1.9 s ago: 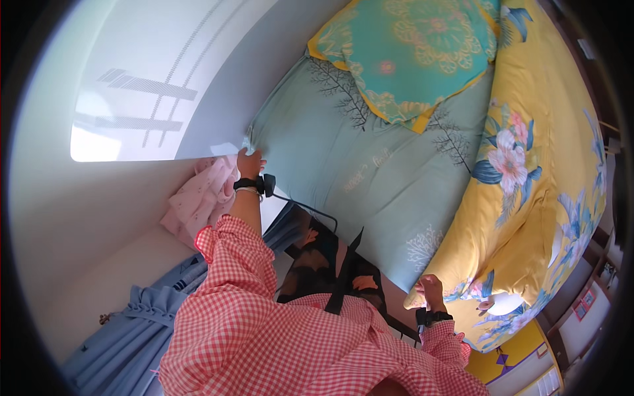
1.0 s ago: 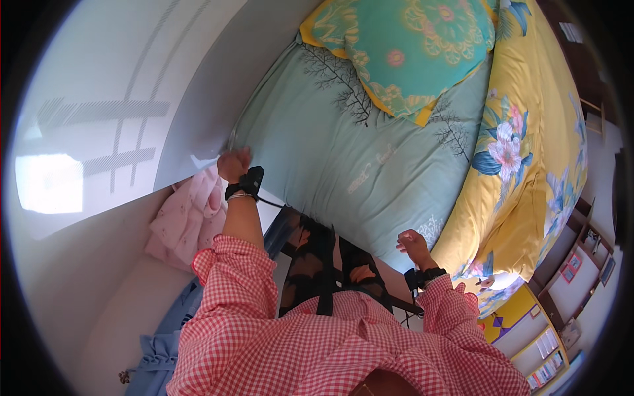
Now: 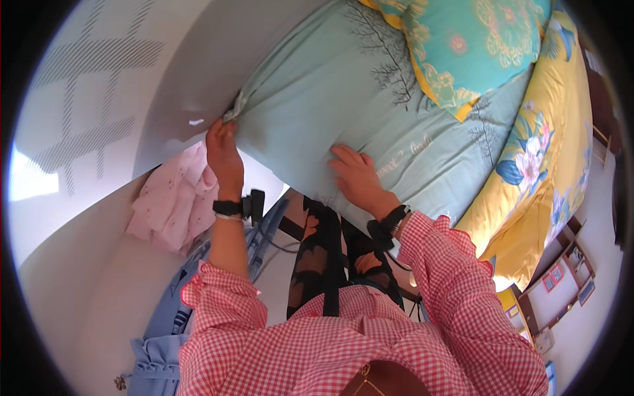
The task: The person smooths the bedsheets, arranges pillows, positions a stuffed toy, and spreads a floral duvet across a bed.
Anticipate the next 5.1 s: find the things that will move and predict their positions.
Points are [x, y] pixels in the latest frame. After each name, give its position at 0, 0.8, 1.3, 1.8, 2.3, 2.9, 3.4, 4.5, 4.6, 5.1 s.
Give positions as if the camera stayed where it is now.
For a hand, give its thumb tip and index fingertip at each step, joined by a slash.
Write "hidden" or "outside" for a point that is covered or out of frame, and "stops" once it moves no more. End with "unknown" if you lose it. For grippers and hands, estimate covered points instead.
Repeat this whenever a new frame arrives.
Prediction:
pale green tree-print bedsheet: [357, 124] [359, 126] [372, 138] [380, 139] [376, 133] [373, 138] [376, 141] [448, 109] stops
pillow with teal, yellow-edged floral cover: [471, 42] [471, 42] [471, 42] [471, 42] [471, 42] [467, 17] [509, 15] [510, 167] [526, 197] [528, 278]
left hand: [231, 130]/[222, 120] [218, 134]/[215, 127] [239, 149]/[231, 141] [295, 56]/[284, 48] [287, 53]/[282, 44] [312, 70]/[305, 44] [311, 56]/[308, 35] [431, 111]/[417, 115] [458, 120]/[444, 122] [537, 253]/[536, 246]
right hand: [342, 176]/[333, 161] [339, 184]/[330, 170] [308, 175]/[294, 153] [357, 188]/[351, 170] [471, 58]/[478, 62] [480, 68]/[476, 74] [527, 63]/[524, 49] [498, 254]/[506, 225] [512, 274]/[522, 246] [510, 340]/[522, 330]

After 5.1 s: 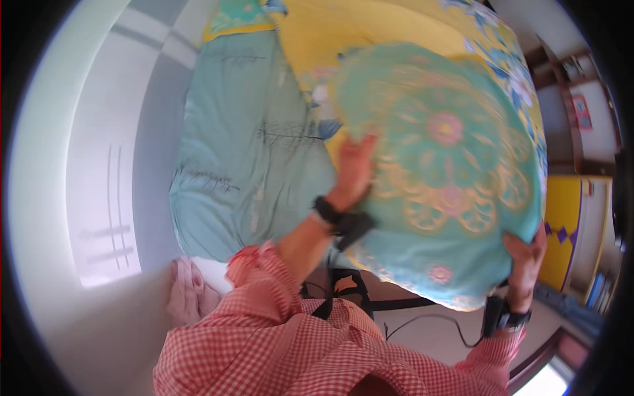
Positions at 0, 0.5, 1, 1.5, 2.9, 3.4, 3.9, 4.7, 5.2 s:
pale green tree-print bedsheet: [248, 158] [248, 158] [248, 158] [245, 141] [248, 113] [248, 109] [254, 115] [260, 112] [245, 111]
pillow with teal, yellow-edged floral cover: [441, 158] [458, 174] [445, 163] [440, 147] stops
left hand: [373, 140]/[374, 138] [432, 188]/[422, 184] [316, 182]/[320, 177] [198, 135]/[196, 136] [210, 96]/[202, 93] [217, 71]/[207, 64] [216, 70]/[210, 68] [221, 50]/[213, 51] [207, 87]/[202, 87]
right hand: [511, 236]/[518, 205] [485, 228]/[496, 220] [387, 178]/[389, 162] [306, 166]/[314, 149] [284, 129]/[290, 112] [282, 133]/[290, 117] [284, 135]/[291, 119] [282, 136]/[289, 121] [281, 133]/[287, 116]

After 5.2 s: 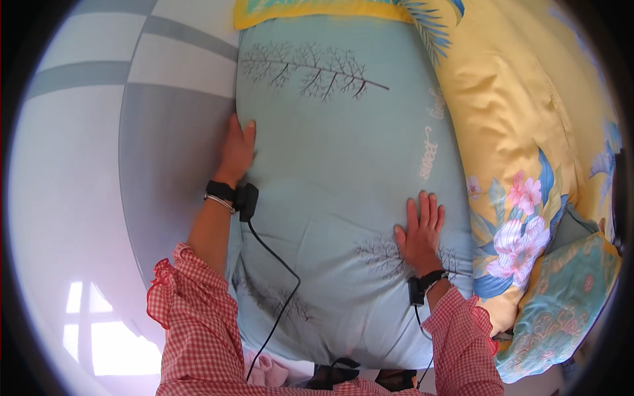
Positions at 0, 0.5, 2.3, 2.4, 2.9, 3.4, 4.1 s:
pale green tree-print bedsheet: [342, 188] [332, 215] [351, 224] [341, 228] [335, 244] [330, 261] [349, 251]
left hand: [255, 123]/[244, 115] [263, 211]/[238, 193] [269, 135]/[247, 125] [256, 148]/[237, 135] [249, 272]/[239, 257] [260, 296]/[244, 283] [257, 321]/[255, 317]

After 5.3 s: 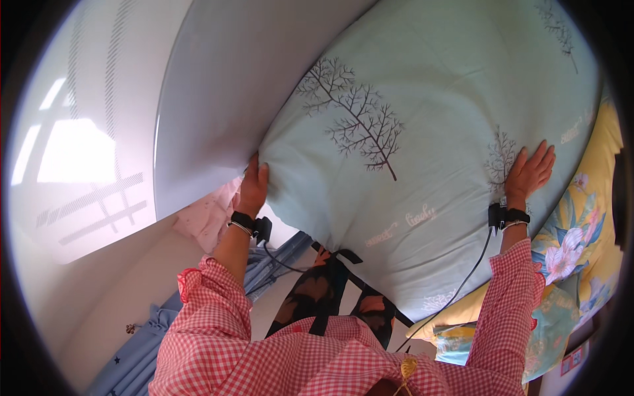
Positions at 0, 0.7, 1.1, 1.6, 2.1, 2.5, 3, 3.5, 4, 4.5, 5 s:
pale green tree-print bedsheet: [421, 148] [439, 164] [405, 187] [401, 229] [420, 243] [438, 217] [495, 171] [511, 107] [492, 113] [491, 180] [478, 234]
left hand: [264, 164]/[257, 153] [297, 195]/[295, 167] [254, 181]/[264, 164] [261, 187]/[265, 167] [270, 179]/[277, 157] [268, 181]/[276, 155] [390, 116]/[402, 89] [382, 81]/[387, 50] [380, 77]/[385, 46] [383, 118]/[396, 89] [325, 258]/[331, 251]
right hand: [523, 144]/[545, 138] [521, 145]/[543, 139] [503, 149]/[520, 134] [365, 272]/[361, 261] [412, 296]/[415, 286] [446, 253]/[456, 241] [477, 191]/[493, 173] [517, 197]/[537, 191] [540, 184]/[557, 178] [416, 276]/[437, 264] [393, 322]/[401, 316]

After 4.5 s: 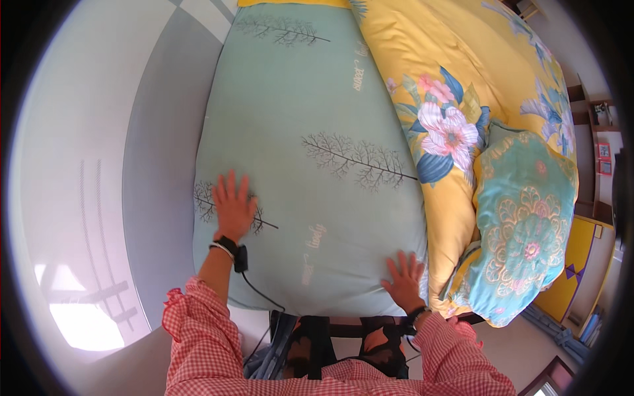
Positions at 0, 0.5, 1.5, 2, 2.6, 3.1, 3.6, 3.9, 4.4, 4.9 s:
pale green tree-print bedsheet: [302, 168] [379, 212] stops
pillow with teal, yellow-edged floral cover: [520, 228] [520, 228] [514, 230] [534, 289] [296, 261] [281, 125] [279, 128] [275, 148] [285, 133] [288, 131]
left hand: [255, 198]/[247, 176] [311, 325]/[313, 317] [503, 218]/[497, 213] [513, 296]/[512, 269] [189, 277]/[191, 242] [214, 199]/[198, 181] [225, 173]/[227, 164] [206, 218]/[201, 215] [222, 129]/[214, 123] [263, 47]/[245, 43]
right hand: [385, 280]/[390, 257] [416, 330]/[418, 320] [545, 246]/[547, 236] [570, 307]/[574, 281] [425, 275]/[427, 228] [349, 216]/[376, 193] [318, 186]/[320, 170] [327, 223]/[335, 209] [380, 182]/[400, 170] [377, 189]/[396, 179]

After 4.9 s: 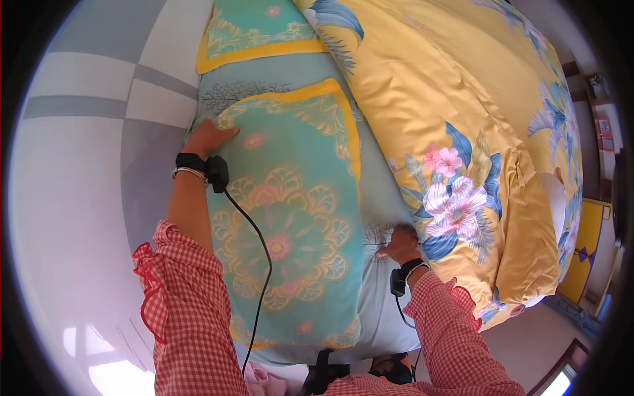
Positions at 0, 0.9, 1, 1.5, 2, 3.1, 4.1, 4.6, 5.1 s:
pillow with teal, yellow-edged floral cover: [282, 218] [283, 224] [278, 225] [281, 246] [270, 226] [291, 250] [286, 248] [290, 230] [282, 225]
left hand: [231, 129]/[212, 123] [207, 140]/[210, 131] [208, 142]/[211, 135] [225, 205]/[216, 189] [183, 105]/[179, 95] [237, 327]/[240, 331] [229, 318]/[226, 318] [233, 319]/[232, 320] [222, 281]/[220, 280]
right hand: [380, 253]/[397, 236] [382, 252]/[398, 232] [378, 252]/[395, 233] [379, 251]/[394, 230] [375, 251]/[390, 229] [352, 306]/[354, 295] [353, 309]/[355, 294] [370, 309]/[370, 298] [359, 317]/[359, 307]

